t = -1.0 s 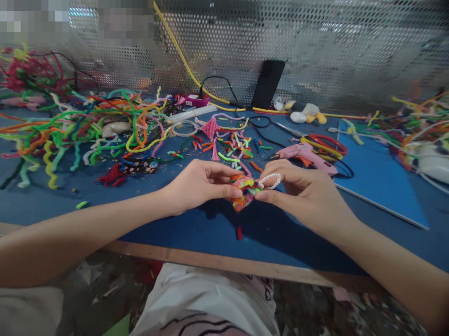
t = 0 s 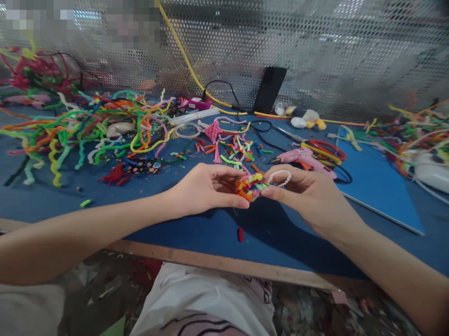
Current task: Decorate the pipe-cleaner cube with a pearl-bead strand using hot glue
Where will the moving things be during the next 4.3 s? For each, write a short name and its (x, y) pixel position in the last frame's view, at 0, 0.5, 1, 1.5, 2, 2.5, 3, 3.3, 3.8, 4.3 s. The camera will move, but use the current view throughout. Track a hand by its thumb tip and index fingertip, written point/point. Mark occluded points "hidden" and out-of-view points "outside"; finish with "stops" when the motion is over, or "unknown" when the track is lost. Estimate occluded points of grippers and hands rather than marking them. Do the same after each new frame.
multicolored pipe-cleaner cube with pearl-bead loop: (251, 187) (248, 186) (243, 193) (255, 181) (253, 183) (257, 180) (252, 193) (251, 194) (248, 184) (243, 190)
left hand: (251, 209)/(249, 178) (251, 205)/(254, 173) (246, 191)/(248, 190) (249, 200)/(247, 165) (249, 204)/(247, 175) (248, 189)/(250, 165) (249, 199)/(248, 188) (250, 207)/(248, 191) (251, 174)/(244, 176) (252, 198)/(240, 195)
right hand: (259, 190)/(264, 188) (263, 190)/(257, 188) (248, 201)/(254, 198) (264, 187)/(268, 189) (262, 189)/(265, 190) (273, 188)/(277, 200) (266, 199)/(272, 213) (266, 200)/(271, 214) (269, 191)/(274, 198) (260, 197)/(265, 199)

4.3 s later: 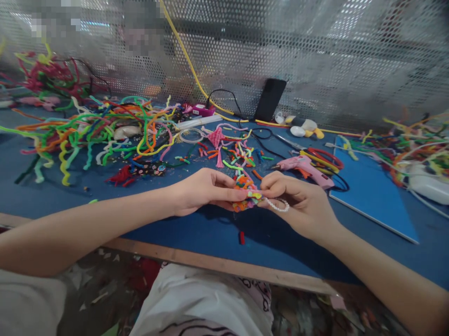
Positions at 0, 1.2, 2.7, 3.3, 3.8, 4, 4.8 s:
multicolored pipe-cleaner cube with pearl-bead loop: (246, 194) (240, 196) (257, 192) (254, 194) (252, 188) stops
left hand: (254, 202)/(242, 199) (252, 211)/(243, 197) (251, 197)/(246, 185) (243, 193)/(243, 190) (248, 195)/(244, 169) (243, 198)/(242, 178) (241, 184)/(242, 170)
right hand: (261, 201)/(265, 204) (250, 202)/(253, 202) (263, 190)/(265, 195) (261, 193)/(263, 197) (260, 189)/(260, 193) (256, 191)/(255, 191) (250, 204)/(250, 182)

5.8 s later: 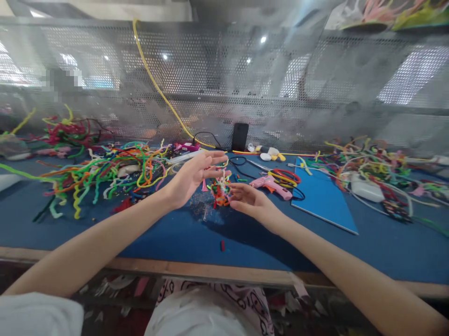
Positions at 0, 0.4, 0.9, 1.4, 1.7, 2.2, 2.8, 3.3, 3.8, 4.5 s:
multicolored pipe-cleaner cube with pearl-bead loop: (221, 192) (221, 197) (222, 204) (226, 207) (228, 205) (230, 210) (230, 215) (230, 217) (230, 219) (230, 203)
left hand: (211, 156)/(225, 156) (213, 174)/(229, 165) (212, 197)/(215, 193) (223, 208)/(222, 206) (227, 215)/(228, 194) (225, 216)/(229, 200) (225, 217)/(226, 205) (225, 217)/(227, 209) (224, 217)/(228, 210) (221, 206)/(228, 191)
right hand: (230, 204)/(227, 188) (227, 205)/(225, 198) (230, 207)/(229, 207) (231, 208)/(228, 203) (233, 205)/(229, 200) (236, 213)/(231, 200) (238, 218)/(231, 204) (237, 220)/(231, 207) (236, 219)/(230, 208) (236, 207)/(233, 194)

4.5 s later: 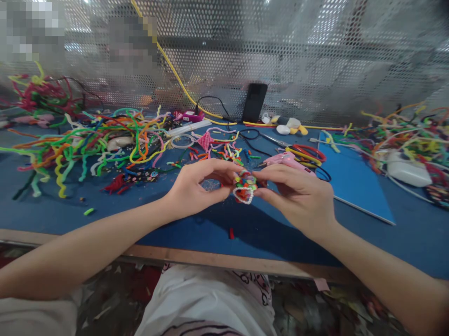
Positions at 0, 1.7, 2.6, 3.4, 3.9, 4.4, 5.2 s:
multicolored pipe-cleaner cube with pearl-bead loop: (245, 187) (230, 196) (232, 196) (234, 199) (235, 198) (235, 196) (234, 192)
pink hot glue gun: (288, 161) (284, 150) (269, 158) (280, 160) (289, 162) stops
left hand: (233, 191)/(244, 172) (224, 206)/(230, 194) (226, 199)/(237, 186) (228, 200)/(236, 188) (230, 200)/(235, 189) (228, 196)/(235, 188) (225, 195)/(228, 191)
right hand: (252, 192)/(250, 176) (282, 160)/(295, 165) (270, 171)/(277, 166) (285, 168)/(279, 161) (289, 167)/(284, 156) unknown

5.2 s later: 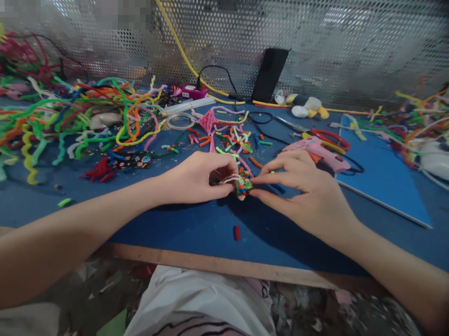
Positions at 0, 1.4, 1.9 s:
left hand: (232, 187)/(235, 183) (243, 188)/(239, 188) (244, 187)/(238, 186)

